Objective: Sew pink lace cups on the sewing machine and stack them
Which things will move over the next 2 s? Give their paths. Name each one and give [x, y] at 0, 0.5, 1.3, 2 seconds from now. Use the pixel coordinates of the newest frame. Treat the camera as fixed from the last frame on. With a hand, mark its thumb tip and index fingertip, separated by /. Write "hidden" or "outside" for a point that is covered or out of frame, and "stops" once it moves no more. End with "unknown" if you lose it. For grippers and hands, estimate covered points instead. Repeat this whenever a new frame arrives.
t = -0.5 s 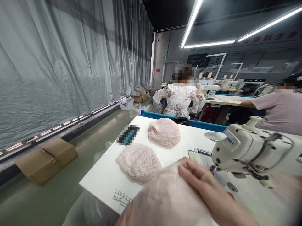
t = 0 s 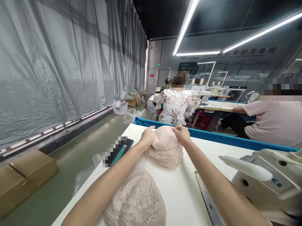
sewn pink lace cup: [166, 140] [165, 150] stops
pink lace fabric piece: [138, 200] [138, 200] [142, 217] [136, 200]
left hand: [159, 132]/[155, 126] [161, 142]/[160, 135] [145, 209]/[151, 208] outside/[152, 222]
right hand: [172, 124]/[174, 122] [173, 139]/[175, 136] [164, 210]/[157, 201] [157, 202]/[158, 221]

